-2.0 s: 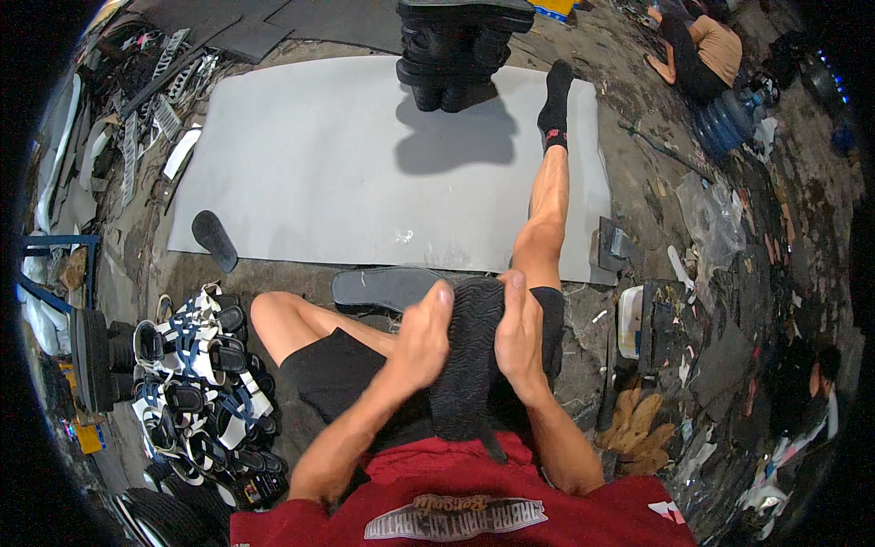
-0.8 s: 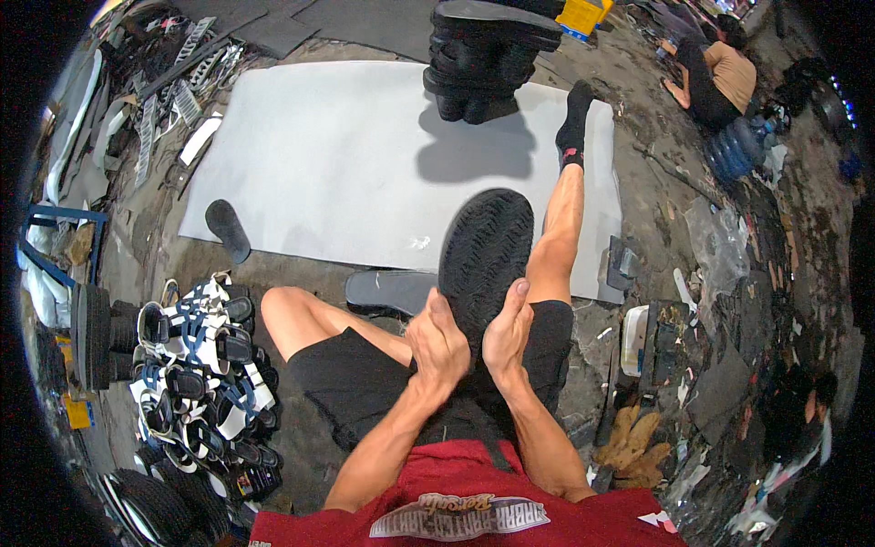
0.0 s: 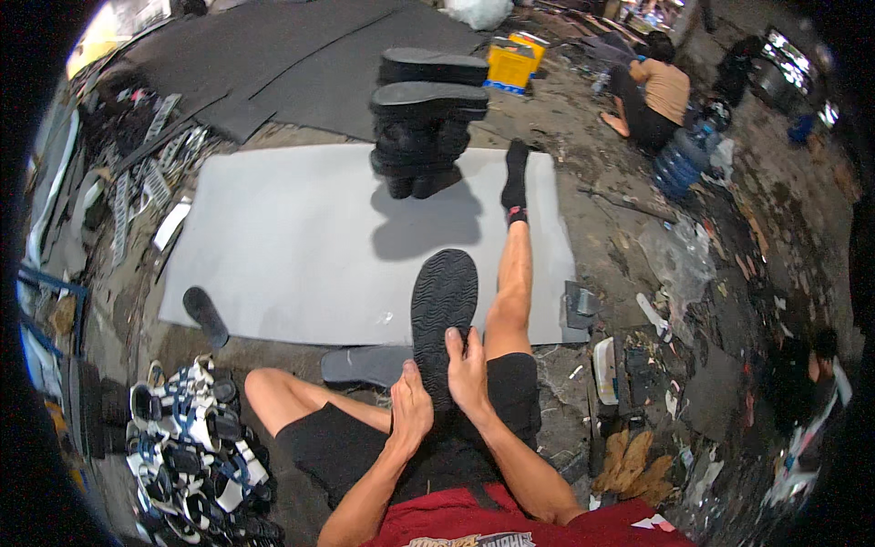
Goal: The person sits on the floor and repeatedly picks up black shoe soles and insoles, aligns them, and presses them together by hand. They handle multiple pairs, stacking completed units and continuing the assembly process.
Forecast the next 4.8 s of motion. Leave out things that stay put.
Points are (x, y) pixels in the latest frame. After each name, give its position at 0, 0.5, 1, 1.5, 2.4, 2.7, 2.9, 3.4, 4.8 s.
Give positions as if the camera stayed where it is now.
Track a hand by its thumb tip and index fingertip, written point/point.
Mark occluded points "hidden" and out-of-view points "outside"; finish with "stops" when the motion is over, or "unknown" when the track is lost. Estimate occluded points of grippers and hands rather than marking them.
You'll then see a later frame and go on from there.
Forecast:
black treaded shoe sole: (442, 325) (445, 343) (415, 359) (424, 75) (438, 87) stops
thin black treaded outsole: (205, 316) (205, 316) (205, 316) (205, 316) (213, 312) (205, 289) (337, 285) (480, 406) (499, 351)
thick black midsole: (376, 366) (376, 366) (376, 366) (376, 366) (376, 366) (376, 366) (376, 366) (376, 366) (367, 387)
left hand: (402, 361)/(415, 371) (392, 364)/(413, 382) (386, 373)/(416, 372) (399, 391)/(415, 398) (231, 339)/(214, 343) (224, 293)/(219, 296) (301, 302)/(299, 300) (445, 387)/(439, 374) (304, 338)/(323, 276)
right hand: (446, 335)/(461, 330) (447, 356)/(460, 346) (400, 402)/(420, 346) (452, 116)/(445, 79) (573, 361)/(569, 359) (564, 366)/(562, 363) (492, 347)/(501, 320) (514, 396)/(432, 421) (536, 346)/(473, 338)

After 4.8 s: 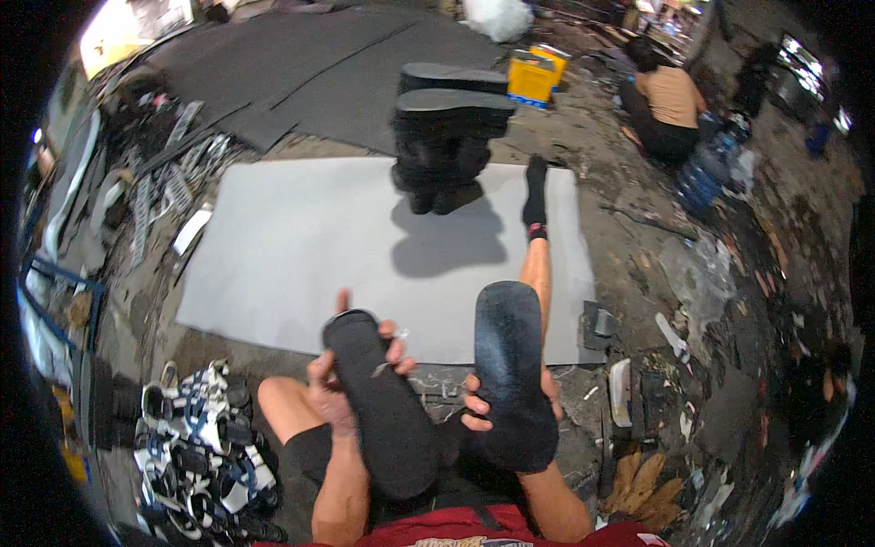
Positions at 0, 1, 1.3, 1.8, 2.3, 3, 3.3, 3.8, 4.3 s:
thin black treaded outsole: (513, 376) (398, 401) (395, 399) (387, 390) (531, 401) (526, 424) (516, 430) (491, 434) (489, 434)
thick black midsole: (380, 403) (415, 402) (417, 402) (400, 404) (513, 394) (509, 418) (496, 425) (482, 434) hidden
left hand: (320, 351)/(343, 291) (374, 380)/(412, 311) (388, 374)/(416, 314) (340, 356)/(353, 317) (440, 400)/(500, 396) (476, 421)/(524, 454) (465, 436)/(513, 451) (465, 397)/(506, 385) (483, 407)/(512, 381)
right hand: (552, 370)/(489, 359) (428, 455)/(445, 406) (429, 450)/(443, 401) (467, 428)/(483, 388) (596, 352)/(593, 341) (574, 365)/(574, 356) (543, 384)/(545, 372) (515, 404)/(531, 376) (510, 408)/(520, 392)

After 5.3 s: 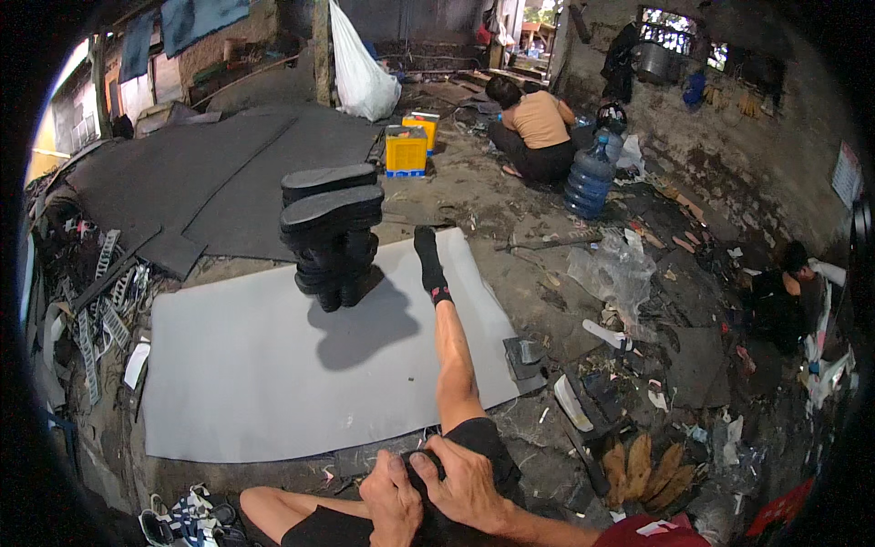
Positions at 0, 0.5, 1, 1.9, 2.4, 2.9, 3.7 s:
thin black treaded outsole: (425, 492) (433, 497) (448, 491) (379, 377) (383, 395) hidden hidden
thick black midsole: hidden hidden hidden hidden (383, 395) (315, 156) hidden
left hand: (395, 454)/(401, 476) (386, 482)/(401, 474) (412, 496)/(419, 483) (356, 445)/(384, 438) (364, 437)/(384, 445) (326, 427)/(342, 430) outside
right hand: (417, 452)/(431, 458) (459, 459)/(454, 467) (469, 469)/(469, 463) (428, 421)/(424, 435) (384, 397)/(382, 388) (350, 173)/(326, 142) (376, 421)/(368, 426)

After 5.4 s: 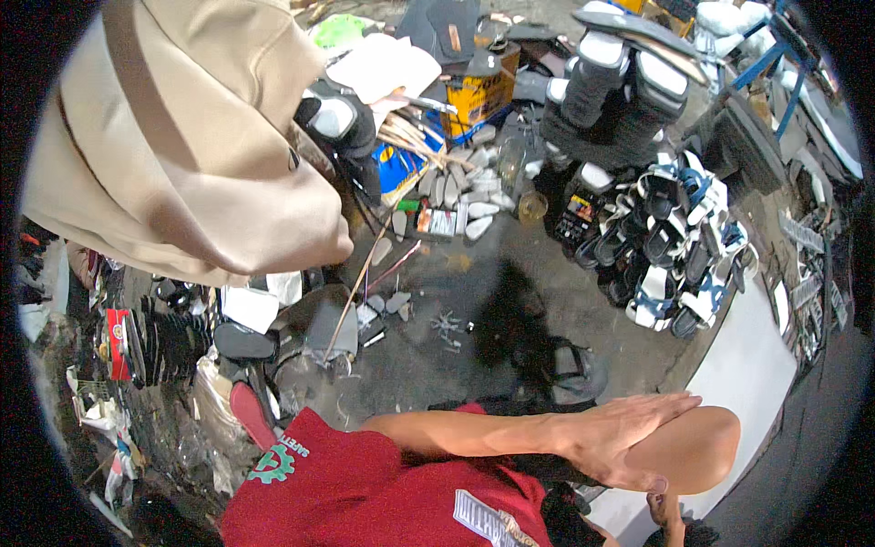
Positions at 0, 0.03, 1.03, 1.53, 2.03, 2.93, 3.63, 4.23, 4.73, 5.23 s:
black textured insole: (637, 30) (637, 30) (637, 30) (637, 30) (629, 15) (600, 16) (677, 2) (824, 368) (714, 458) (599, 543)
black insole: hidden hidden hidden hidden hidden hidden hidden (825, 417) (690, 523) outside
left hand: (653, 483)/(688, 394) (661, 479)/(697, 394) (546, 366)/(551, 371) (543, 383)/(548, 385) (595, 266)/(595, 254) (592, 5)/outside outside (813, 366)/(813, 341) (698, 481)/(687, 475) (577, 543)/(572, 539)
right hand: (653, 490)/(654, 490) (653, 489)/(655, 489) (663, 451)/(665, 450) (678, 79)/(681, 77) (660, 36)/(661, 35) (735, 516)/(740, 516) outside outside outside (599, 543)/outside

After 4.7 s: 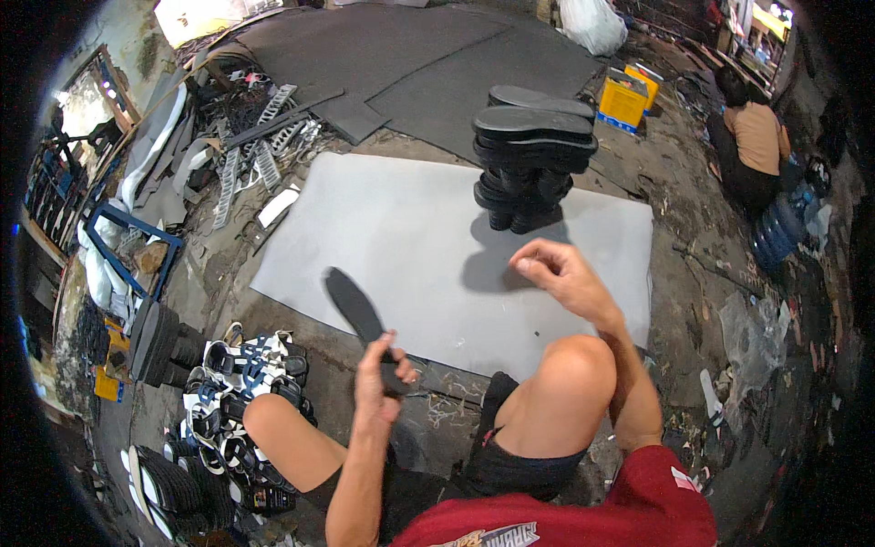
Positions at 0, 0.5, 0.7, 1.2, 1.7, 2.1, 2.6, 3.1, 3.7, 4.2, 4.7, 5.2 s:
black textured insole: (362, 321) (545, 322) (551, 328) (537, 331) (568, 310) (590, 327) (586, 333) (629, 349) (604, 342) (596, 335) stops
black insole: (420, 319) (550, 318) (554, 326) (608, 333) stops
pair of dark insoles with white sticker: hidden hidden hidden (519, 333) (510, 322) (504, 314) (542, 334) (573, 337) stops
stack of black soles: (533, 139) (533, 139) (533, 139) (533, 139) (533, 139) (533, 139) (533, 139) (533, 139) (538, 144) (511, 265) (503, 331) (488, 346)
left hand: (386, 333)/(396, 334) (548, 359)/(553, 355) (545, 358)/(544, 348) (534, 365)/(526, 342) (510, 349)/(505, 332) (508, 340)/(501, 320) (545, 357)/(532, 342) (573, 351)/(547, 329) (506, 113)/(510, 127) (524, 303)/(443, 222) (524, 368)/(482, 318) (502, 382)/(485, 318)
right hand: (517, 272)/(513, 268) (537, 337)/(568, 307) (545, 336)/(576, 317) (592, 341)/(615, 334) (584, 329)/(578, 324) (593, 343)/(563, 334) (594, 353)/(572, 345) (648, 354)/(610, 353) (585, 370)/(614, 367) (623, 329)/(612, 330) (490, 300)/(494, 276) (546, 272)/(545, 265)

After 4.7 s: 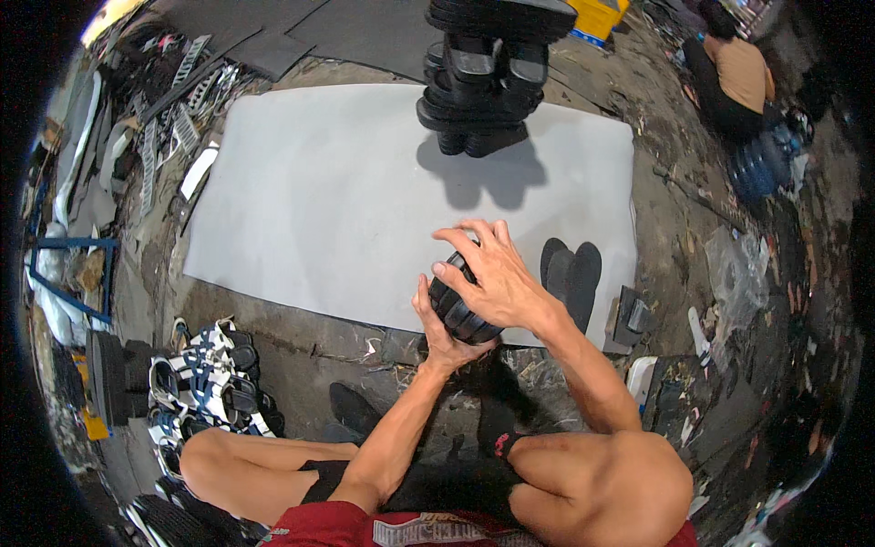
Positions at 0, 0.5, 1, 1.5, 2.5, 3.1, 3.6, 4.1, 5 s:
black textured insole: (584, 284) (584, 284) (584, 284) (577, 295) (486, 263) (459, 274) (460, 286) stops
stack of black soles: (468, 298) (449, 309) (461, 307) (462, 295) (444, 329) (444, 329) (444, 329) hidden hidden
left hand: (497, 330)/(437, 276) (472, 343)/(439, 272) (479, 339)/(425, 288) (470, 329)/(427, 267) (426, 244)/(411, 228) (448, 252)/(440, 221) (451, 248)/(442, 219) (448, 244)/(442, 217) (460, 316)/(471, 260)
right hand: (444, 263)/(445, 227) (512, 209)/(507, 198) (449, 275)/(445, 239) (575, 266)/(589, 261) (477, 303)/(520, 263) (449, 322)/(493, 276) (479, 358)/(498, 308) (468, 364)/(491, 315) (471, 362)/(490, 317)

